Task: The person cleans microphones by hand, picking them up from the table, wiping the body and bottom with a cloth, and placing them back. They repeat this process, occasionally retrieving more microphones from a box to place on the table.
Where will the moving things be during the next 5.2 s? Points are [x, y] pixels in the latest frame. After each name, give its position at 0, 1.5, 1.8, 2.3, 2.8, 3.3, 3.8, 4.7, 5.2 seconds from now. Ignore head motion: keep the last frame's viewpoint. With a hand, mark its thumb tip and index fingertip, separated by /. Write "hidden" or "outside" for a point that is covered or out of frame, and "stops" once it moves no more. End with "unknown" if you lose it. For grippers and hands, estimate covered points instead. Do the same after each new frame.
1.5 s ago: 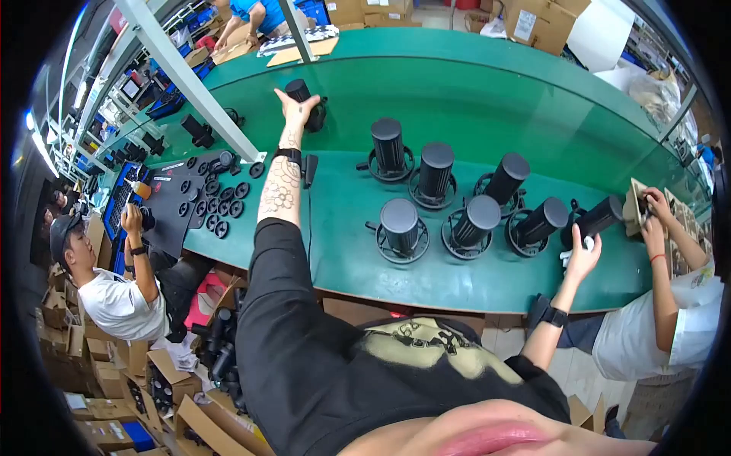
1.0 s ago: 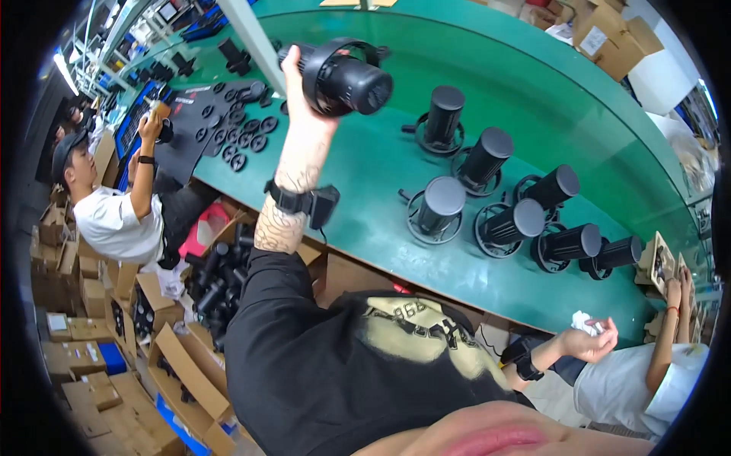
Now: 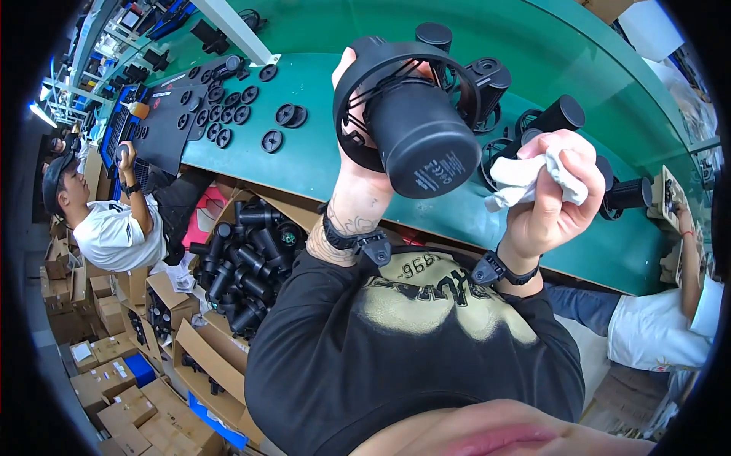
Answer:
white cloth: [530, 178] [546, 167] [549, 176] [541, 190] [492, 191] [565, 141] [588, 124] [545, 296] [444, 281]
black microphone with ring mount: [407, 112] [395, 113] [408, 109] [414, 109] [415, 130] [477, 186] [584, 95] [584, 187] [584, 187]
black microphone with ring mount: [248, 21] [248, 21] [248, 21] [248, 21] [248, 21] [248, 21] [248, 21] [248, 21] [155, 402]
left hand: [354, 63]/[404, 61] [276, 28]/outside [289, 47]/[387, 24] [343, 20]/[432, 16] [458, 161]/[370, 79] [480, 260]/[463, 163] [394, 164]/[341, 118] [249, 198]/[231, 185] [155, 398]/[158, 387]
right hand: [546, 173]/[568, 147] [550, 145]/[556, 118] [552, 158]/[554, 127] [549, 172]/[541, 144] [445, 210]/[465, 135] [453, 223]/[463, 147] [579, 95]/[597, 91] [563, 268]/[563, 266] [441, 256]/[440, 253]

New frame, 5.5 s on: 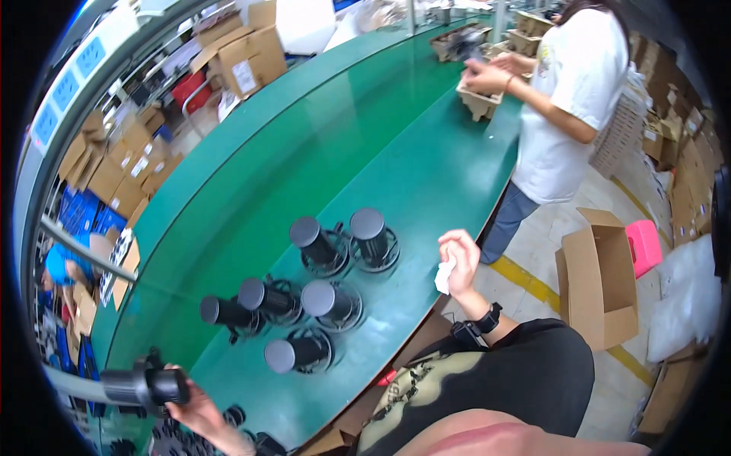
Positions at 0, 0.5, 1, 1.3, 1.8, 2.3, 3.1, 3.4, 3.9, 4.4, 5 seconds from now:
white cloth: [445, 274] [433, 213] [460, 183] [527, 178] [518, 188] [521, 176] [577, 165] [573, 159] [562, 153] stops
black microphone with ring mount: [148, 385] [378, 120] [366, 97] [406, 86] [384, 87] [412, 105] [410, 104] [408, 103] stops
round black microphone end cap: [111, 386] [161, 348] [437, 162] [421, 126] [390, 123] [459, 172] [429, 144] [424, 139] [415, 132] stops
left hand: [167, 397]/[159, 365] [390, 183]/[373, 113] [352, 170]/[395, 84] [325, 103]/[432, 94] [326, 124]/[426, 100] [366, 142]/[468, 122] [368, 145]/[461, 109] [361, 139]/[455, 105] [356, 132]/[448, 101] unknown
right hand: [449, 244]/[442, 240] [446, 229]/[452, 195] [465, 182]/[469, 120] [532, 180]/[525, 131] [528, 186]/[515, 136] [516, 176]/[507, 82] [602, 150]/[609, 110] [597, 141]/[601, 104] [584, 136]/[585, 97] [580, 133]/[580, 97] [583, 135]/[578, 104]

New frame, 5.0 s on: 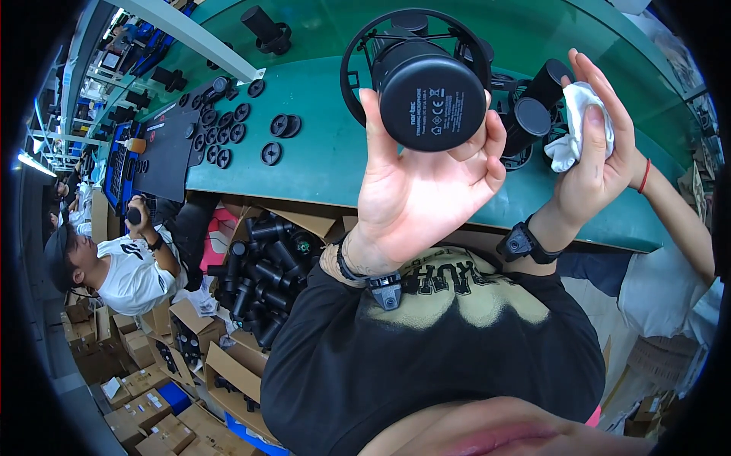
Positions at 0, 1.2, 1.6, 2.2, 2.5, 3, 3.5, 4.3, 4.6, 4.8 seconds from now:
white cloth: [580, 127] [533, 152] [523, 203] [492, 299] [470, 285] [446, 270] [379, 237] [393, 209] [395, 213] [396, 215]
black microphone with ring mount: [419, 83] [435, 147] [519, 124] [487, 234] [640, 191] [437, 234] [367, 210] [269, 299] [303, 318] [294, 311]
round black microphone end cap: [433, 105] [372, 252] [536, 239] [400, 263] [366, 268] hidden hidden hidden hidden hidden
left hand: [361, 104]/[463, 71] [406, 204]/[415, 120] [434, 141]/[539, 170] [445, 291]/[465, 231] [366, 308]/[390, 288] [194, 118]/[176, 129] [362, 258]/[342, 207] [274, 295]/[264, 307] [303, 314]/[299, 327] [298, 305]/[289, 317]
right hand: [601, 104]/[594, 73] [553, 108]/[549, 42] [572, 117]/[522, 62] [520, 279]/[517, 130] [506, 173]/[514, 95] [446, 265]/[455, 178] [368, 225]/[362, 164] [367, 181]/[359, 180] unknown

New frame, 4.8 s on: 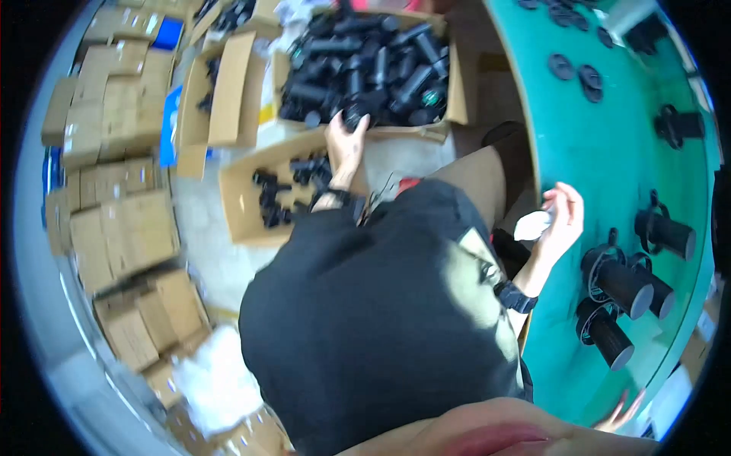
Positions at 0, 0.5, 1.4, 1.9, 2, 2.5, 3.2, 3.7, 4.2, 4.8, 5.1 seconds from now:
white cloth: [532, 225] [528, 221] [515, 314] [587, 358] [613, 337] [639, 304] [678, 314] [644, 368] [636, 330] hidden hidden
black microphone with ring mount: [678, 125] [678, 125] [682, 134] hidden hidden [703, 238] [699, 298] [677, 314] [674, 283] [627, 337] [613, 381]
round black microphone end cap: hidden hidden hidden [681, 213] [679, 229] [664, 219] [656, 292] [645, 296] [620, 290] [589, 282] [573, 280]
left hand: [364, 117]/[342, 110] [388, 60]/[365, 54] [666, 147]/[673, 111] unknown
right hand: [558, 193]/[556, 184] [549, 191]/[546, 183] [534, 282]/[531, 272] [598, 354]/[622, 335] [623, 318]/[655, 310] [648, 261]/[691, 268] [680, 307]/[697, 297] [654, 358]/[668, 364] [641, 348]/[662, 295] [613, 387]/[654, 331] [590, 406]/[635, 352]

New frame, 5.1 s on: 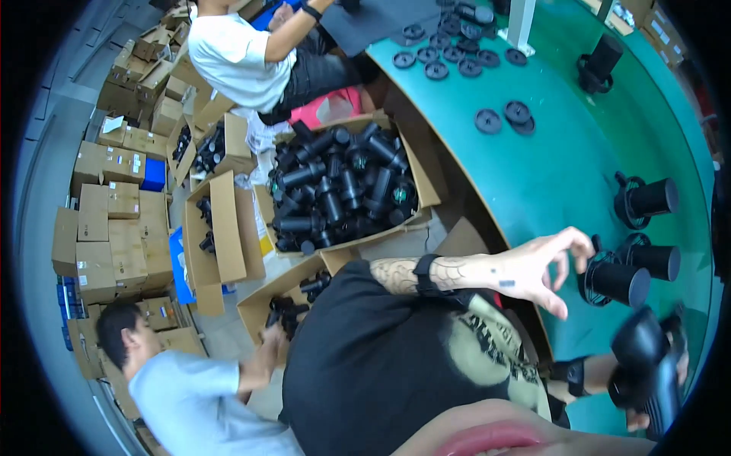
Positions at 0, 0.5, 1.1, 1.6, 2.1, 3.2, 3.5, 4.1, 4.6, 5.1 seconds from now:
white cloth: hidden hidden hidden hidden hidden [581, 344] [581, 365] [634, 319] [626, 374] [585, 309]
black microphone with ring mount: [646, 367] [579, 355] [545, 386] [610, 393] [582, 351] hidden hidden hidden hidden hidden
round black microphone end cap: [557, 316] [524, 327] [506, 333] [484, 53] hidden hidden hidden hidden hidden hidden
black microphone with ring mount: [598, 64] [598, 64] [598, 64] [598, 64] [598, 64] [598, 64] [625, 101] [665, 175] [669, 243] [634, 272]
black microphone with ring mount: [613, 280] [613, 280] [613, 280] [613, 280] [613, 280] [613, 280] [613, 280] [642, 303] [656, 338] hidden
left hand: [568, 310]/[574, 277] [516, 344]/[550, 304] [505, 332]/[490, 336] [497, 79]/[492, 49] [500, 163]/[511, 119] [417, 99]/[412, 77] [609, 120]/[615, 96] [641, 168]/[655, 144] [638, 227]/[657, 197] [626, 252]/[620, 242]
right hand: [634, 397]/[661, 328] [551, 416]/[620, 345] [521, 433]/[586, 399] [580, 442]/[636, 408] [567, 377]/[619, 331] [575, 345]/[583, 318] [562, 366]/[587, 331] [629, 294]/[643, 297] [654, 357]/[665, 358] [630, 271]/[627, 257]

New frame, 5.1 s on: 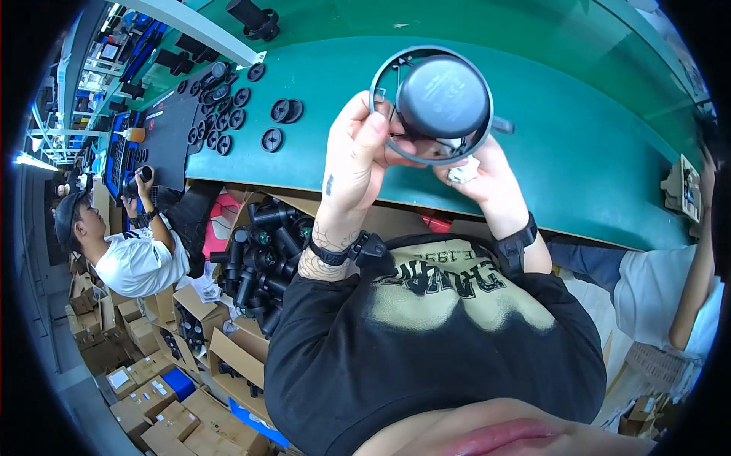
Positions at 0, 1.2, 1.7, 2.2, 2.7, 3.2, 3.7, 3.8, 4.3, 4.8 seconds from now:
white cloth: [464, 172] [468, 178] [498, 132] [543, 67] [545, 98] [546, 122] [518, 137] [511, 141] [474, 161] hidden
black microphone with ring mount: [435, 104] [428, 128] [456, 116] [492, 63] [576, 42] stops
black microphone with ring mount: [254, 18] [254, 18] [254, 18] [254, 18] [277, 13] [352, 10] [502, 123] [503, 132] [466, 88] [485, 119]
left hand: [379, 114]/[393, 105] [388, 149]/[377, 116] [360, 145]/[373, 121] [353, 102]/[351, 86] [294, 17]/[256, 22] [328, 5]/outside [456, 107]/[451, 73] [453, 109]/[446, 74] [413, 113]/[435, 110] [435, 141]/[425, 113]
right hand: [468, 96]/[443, 94] [462, 91]/[438, 97] [502, 65]/[465, 66] [507, 43]/[539, 18] [551, 24]/[581, 19] [547, 85]/[531, 77] [526, 87]/[473, 84] [528, 94]/[475, 89] [496, 100]/[444, 101] [514, 91]/[478, 85]

